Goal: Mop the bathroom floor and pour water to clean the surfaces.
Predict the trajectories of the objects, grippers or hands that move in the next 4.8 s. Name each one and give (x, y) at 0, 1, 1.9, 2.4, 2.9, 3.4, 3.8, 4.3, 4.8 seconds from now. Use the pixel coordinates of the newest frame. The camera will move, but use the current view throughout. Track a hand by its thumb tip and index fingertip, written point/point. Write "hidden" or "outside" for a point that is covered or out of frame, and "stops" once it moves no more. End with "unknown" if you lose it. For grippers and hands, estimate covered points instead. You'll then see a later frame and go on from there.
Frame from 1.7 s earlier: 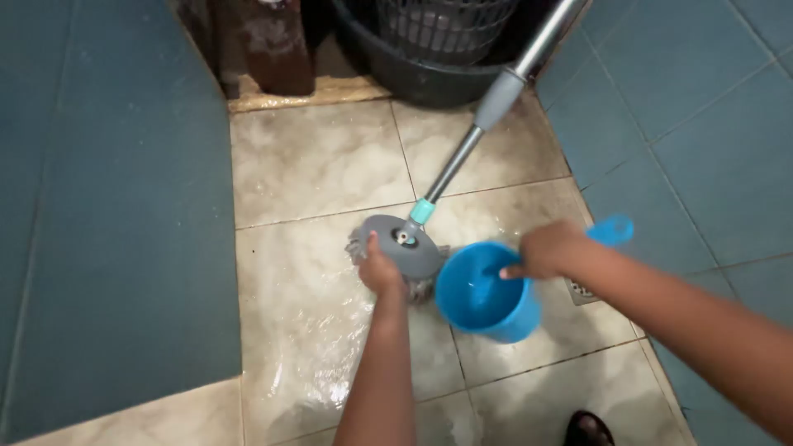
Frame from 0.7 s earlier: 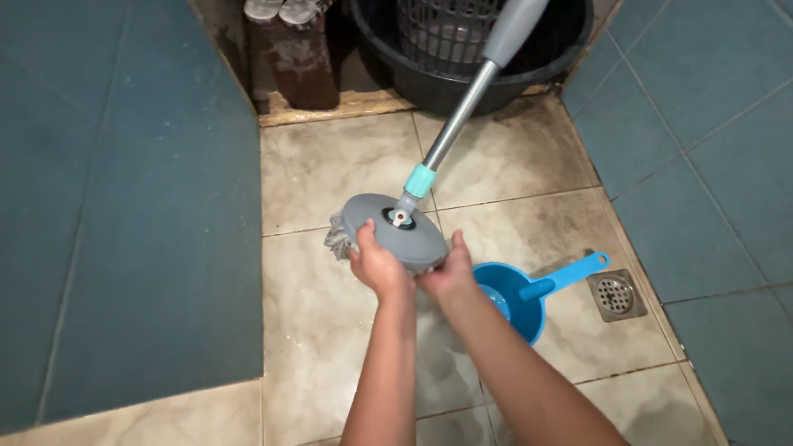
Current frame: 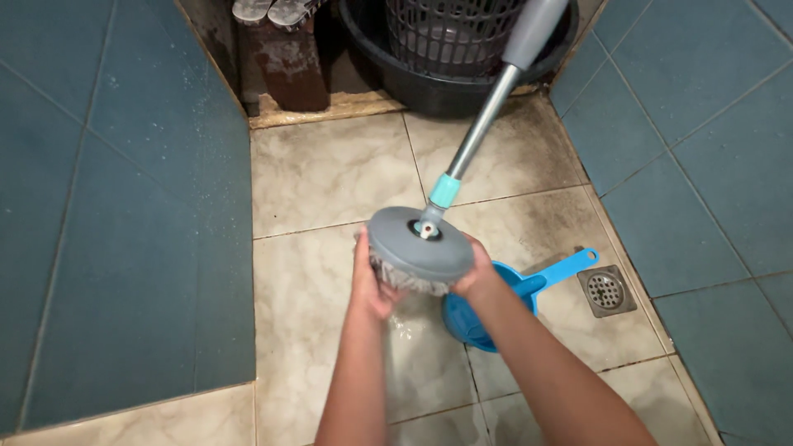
grey spin mop with metal handle: (472, 140) (477, 152) (493, 136) (528, 175) (532, 172) (506, 154) (517, 149) (503, 153) (513, 164)
left hand: (351, 232)/(384, 234) (364, 224)/(369, 223) (377, 213)/(373, 222) (423, 217)/(425, 218) (401, 205)/(409, 215) (368, 214)/(377, 214) (374, 218)/(394, 220) (400, 205)/(419, 218) (399, 217)/(409, 226)
right hand: (452, 231)/(431, 229) (468, 240)/(425, 251) (462, 239)/(439, 225) (477, 266)/(450, 266) (482, 257)/(464, 257) (484, 267)/(442, 267) (479, 249)/(463, 232) (466, 255)/(450, 243) (472, 259)/(455, 253)

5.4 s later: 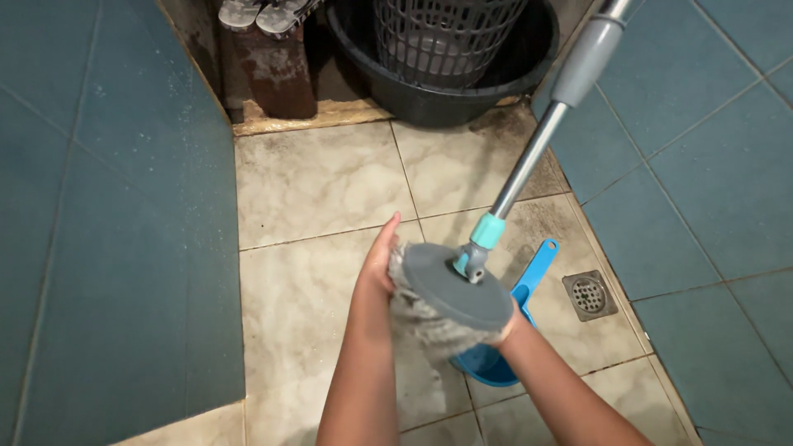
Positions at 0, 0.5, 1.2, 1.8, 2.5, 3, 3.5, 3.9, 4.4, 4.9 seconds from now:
grey spin mop with metal handle: (520, 173) (535, 168) (441, 220) (427, 352) outside hidden hidden hidden outside hidden
left hand: (395, 215)/(402, 233) (401, 215)/(412, 221) (281, 324)/(284, 314) outside outside unknown
right hand: (464, 265)/(438, 259) (499, 254)/(471, 266) (497, 92)/(487, 103) (466, 207)/(467, 247) outside outside unknown

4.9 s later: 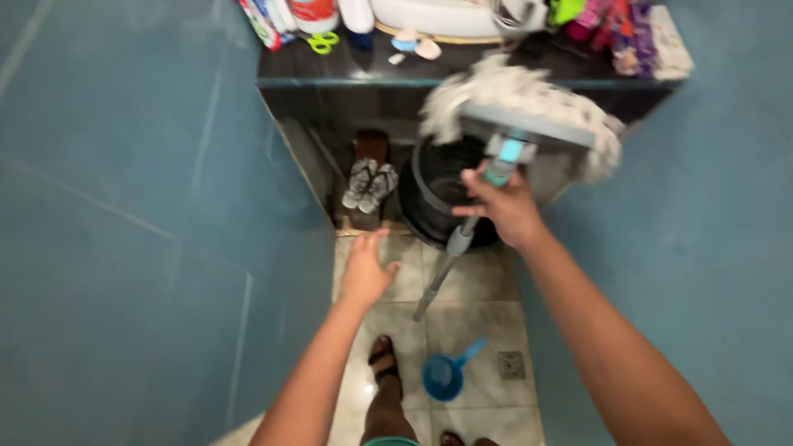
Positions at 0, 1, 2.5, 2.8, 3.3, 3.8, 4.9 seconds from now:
grey spin mop with metal handle: (489, 186) (348, 117) (360, 111) (365, 112) (370, 104) (364, 99) (384, 174)
left hand: (395, 265)/(384, 231) (383, 136)/(373, 119) (382, 145)/(362, 136) (382, 146)/(360, 134) (384, 156)/(360, 142) (379, 165)/(359, 149) (446, 298)/(442, 291)
right hand: (472, 175)/(482, 168) (347, 90)/(342, 80) (359, 90)/(366, 86) (362, 90)/(364, 82) (374, 95)/(373, 77) (381, 91)/(384, 55) (471, 296)/(468, 282)

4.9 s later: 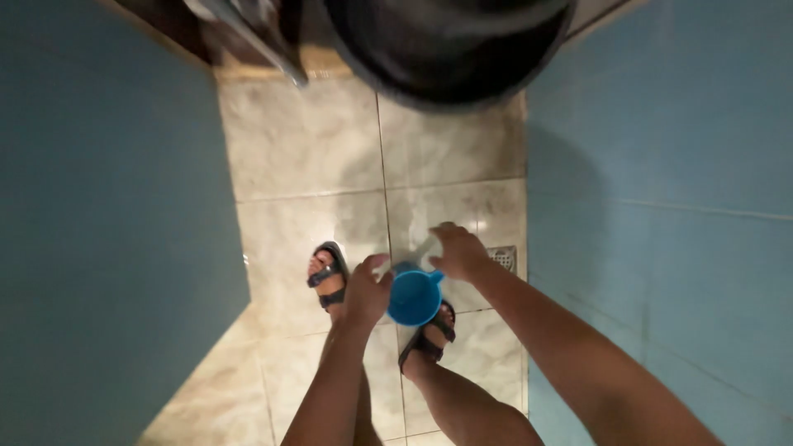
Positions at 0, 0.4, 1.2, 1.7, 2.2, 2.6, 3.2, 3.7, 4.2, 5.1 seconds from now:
blue plastic water dipper: (414, 296) (413, 299) outside outside outside outside outside outside outside outside
left hand: (390, 273)/(386, 257) (366, 283)/(359, 271) outside outside outside outside outside outside outside outside
right hand: (433, 261)/(430, 233) (457, 282)/(454, 276) outside outside outside outside outside outside outside outside

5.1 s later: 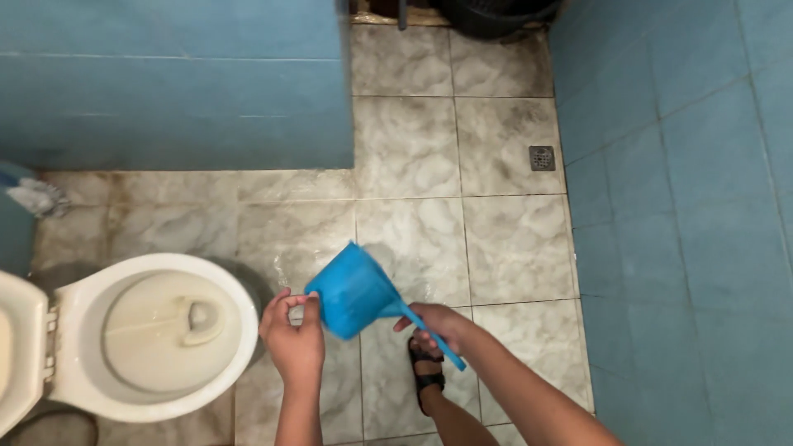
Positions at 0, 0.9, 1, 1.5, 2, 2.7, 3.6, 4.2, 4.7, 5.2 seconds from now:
blue plastic water dipper: (353, 292) outside outside outside outside outside (440, 237) (500, 77) outside outside
left hand: (313, 298)/(307, 304) outside outside outside outside outside (403, 245)/(399, 256) (422, 93)/(425, 95) (434, 64)/(426, 69) (434, 46)/(429, 52)
right hand: (408, 311)/(399, 333) outside outside outside outside/(152, 433) outside (489, 275)/(475, 282) (514, 123)/(502, 128) (503, 7)/(500, 6) outside

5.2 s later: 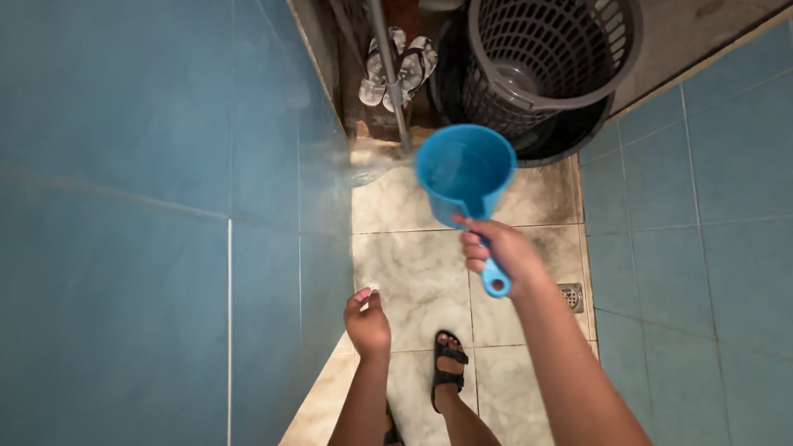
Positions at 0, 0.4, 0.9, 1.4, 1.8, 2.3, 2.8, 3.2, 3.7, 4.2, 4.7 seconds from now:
blue plastic water dipper: (466, 175) (513, 219) (461, 207) (423, 175) (423, 181) (422, 180) (402, 155) (485, 159) (454, 177) (382, 291) outside
left hand: (374, 291)/(370, 292) (383, 278)/(373, 277) (393, 226)/(386, 220) (390, 181)/(380, 164) (393, 169)/(377, 149) (377, 157)/(356, 145) (352, 172)/(349, 174) (376, 184)/(374, 182) (401, 209)/(408, 211) (347, 333)/(365, 358) outside
right hand: (470, 223)/(455, 220) (502, 269)/(498, 262) (458, 265)/(459, 256) (438, 217)/(431, 212) (438, 224)/(432, 216) (428, 231)/(427, 218) (404, 214)/(413, 188) (463, 212)/(480, 194) (465, 236)/(461, 225) (420, 338)/(424, 335) outside

